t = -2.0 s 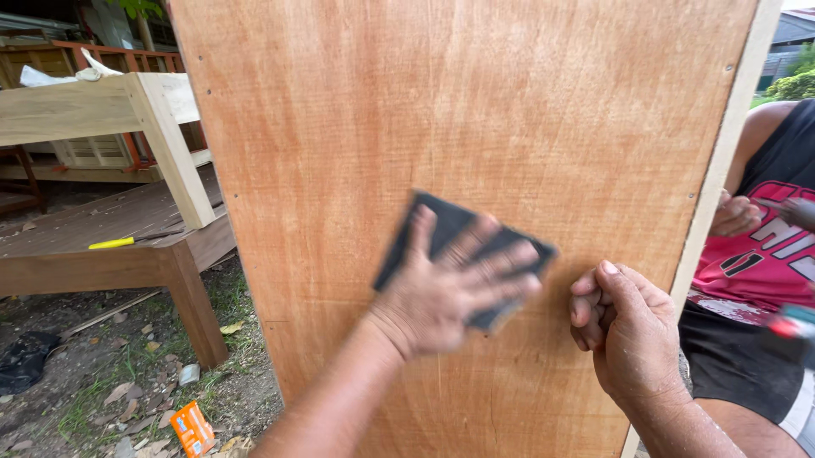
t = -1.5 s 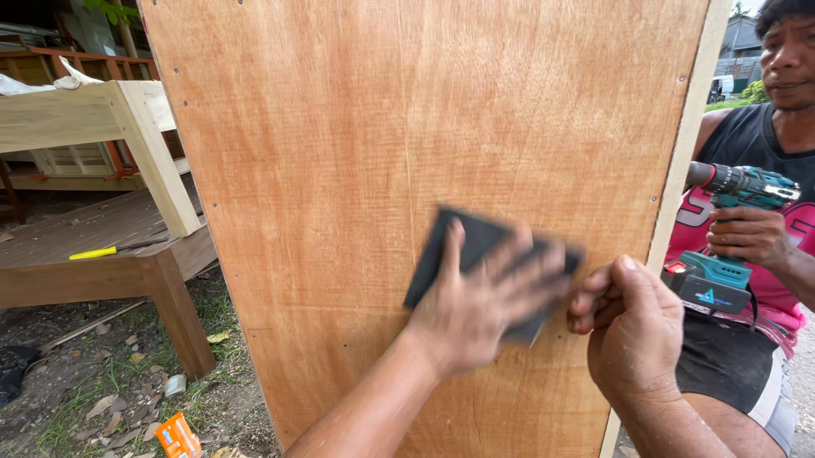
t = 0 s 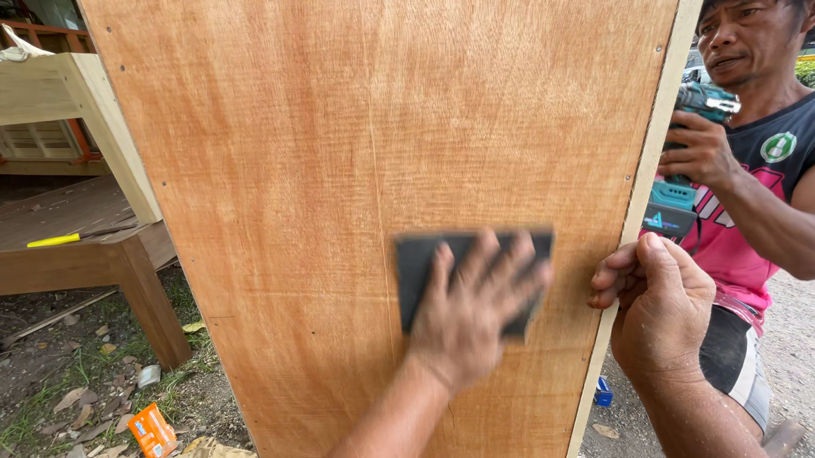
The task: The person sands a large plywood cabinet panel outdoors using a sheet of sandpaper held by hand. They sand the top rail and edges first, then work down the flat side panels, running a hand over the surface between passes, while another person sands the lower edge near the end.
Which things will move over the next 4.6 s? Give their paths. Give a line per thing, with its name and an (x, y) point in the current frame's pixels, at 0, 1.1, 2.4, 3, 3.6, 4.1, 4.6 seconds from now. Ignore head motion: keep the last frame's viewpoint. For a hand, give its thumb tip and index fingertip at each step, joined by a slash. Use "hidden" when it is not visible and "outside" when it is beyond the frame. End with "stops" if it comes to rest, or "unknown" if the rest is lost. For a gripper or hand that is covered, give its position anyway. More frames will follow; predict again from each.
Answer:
dark gray sandpaper sheet: (471, 282) (363, 21) (374, 160) (451, 132) (491, 107) outside (563, 271)
left hand: (483, 312)/(537, 275) (458, 48)/outside (431, 192)/(445, 130) (381, 68)/(404, 60) (426, 114)/(404, 27) (416, 117)/(396, 34) (453, 105)/(428, 14)
right hand: (653, 238)/(621, 260) (568, 221)/(541, 244) (526, 198)/(490, 197) (513, 133)/(483, 113) (418, 153)/(466, 75) (493, 80)/outside (485, 283)/(518, 232)

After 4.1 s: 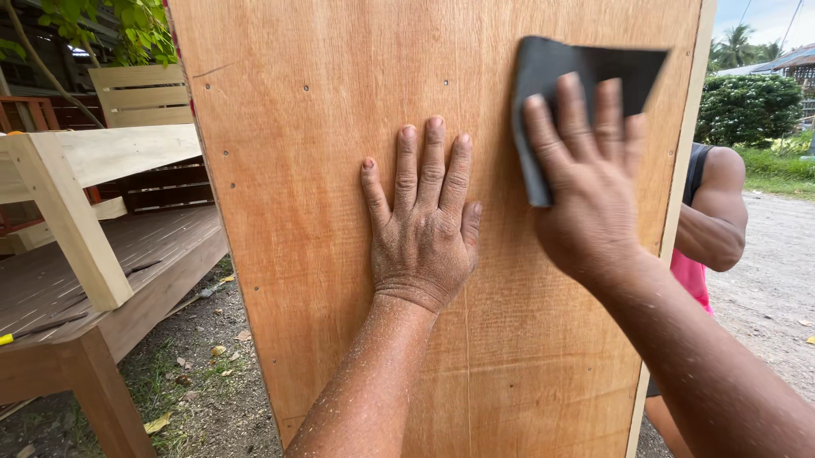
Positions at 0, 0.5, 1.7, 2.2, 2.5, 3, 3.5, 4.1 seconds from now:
dark gray sandpaper sheet: (579, 104) (609, 323) (695, 182) (686, 251) (662, 337) (678, 288) (709, 244) (720, 318)
left hand: (474, 204)/(458, 139) (505, 192)/(487, 125) (548, 262)/(549, 198) stops
right hand: (540, 173)/(534, 90) (536, 341)/(562, 292) (628, 195)/(679, 153) (636, 261)/(678, 224) (614, 348)/(648, 308) (649, 311)/(666, 289) (670, 233)/(676, 229) (651, 283)/(654, 290)

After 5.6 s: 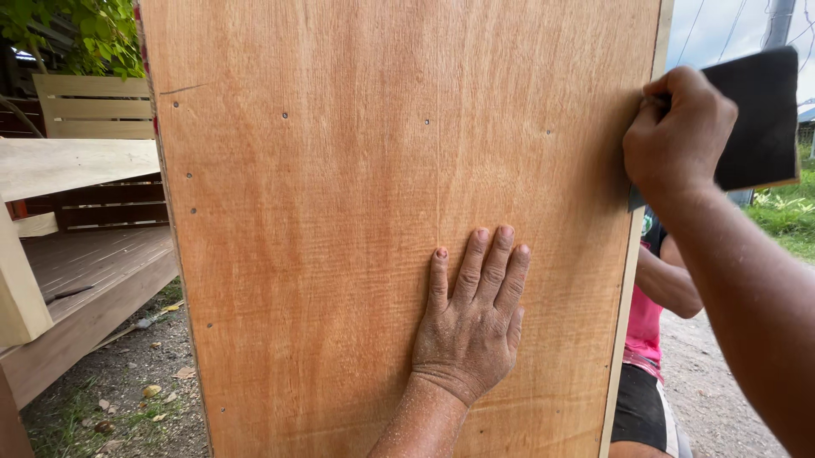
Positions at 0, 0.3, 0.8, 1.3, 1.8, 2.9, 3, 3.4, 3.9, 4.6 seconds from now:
dark gray sandpaper sheet: (728, 125) (707, 237) outside (694, 311) outside outside outside outside outside outside
left hand: (520, 307)/(522, 245) (516, 314)/(518, 252) (528, 356)/(530, 296) (529, 350)/(533, 293) (542, 394)/(548, 340) (543, 421)/(554, 375) (545, 419)/(555, 378) (547, 418)/(554, 379) (543, 421)/(558, 379) (541, 422)/(569, 378)
right hand: (660, 103)/(651, 105) (635, 204)/(635, 211) (593, 431)/(596, 426) (625, 277)/(627, 286) (592, 445)/(598, 443) outside outside outside outside outside

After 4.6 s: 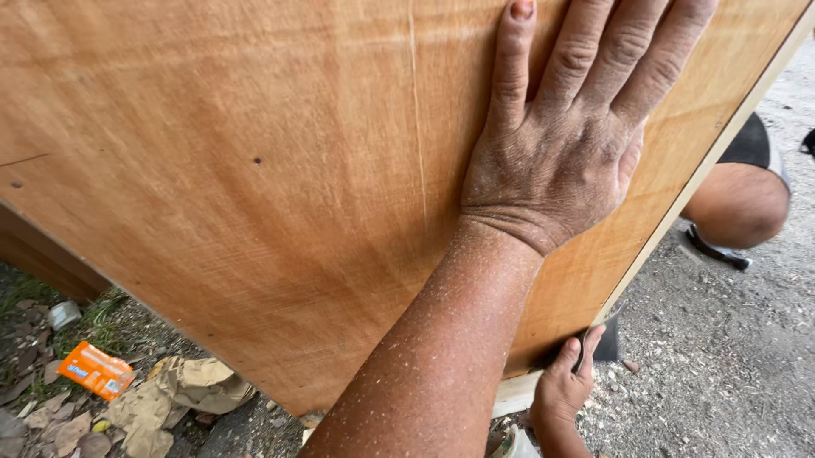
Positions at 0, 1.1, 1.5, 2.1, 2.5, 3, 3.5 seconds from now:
dark gray sandpaper sheet: (596, 343) (611, 318) (625, 291) (590, 344) (638, 269) (664, 235) (643, 259)
left hand: (618, 108)/(710, 3) (610, 117)/outside (601, 121)/(683, 29) (615, 114)/(687, 4) (614, 112)/(685, 8) (616, 115)/(683, 12) (622, 108)/(680, 10)
right hand: (582, 320)/(613, 303) (593, 306)/(637, 285) (584, 294)/(626, 271) (582, 313)/(624, 300) (585, 274)/(637, 240) (608, 252)/(661, 212) (607, 260)/(660, 217)

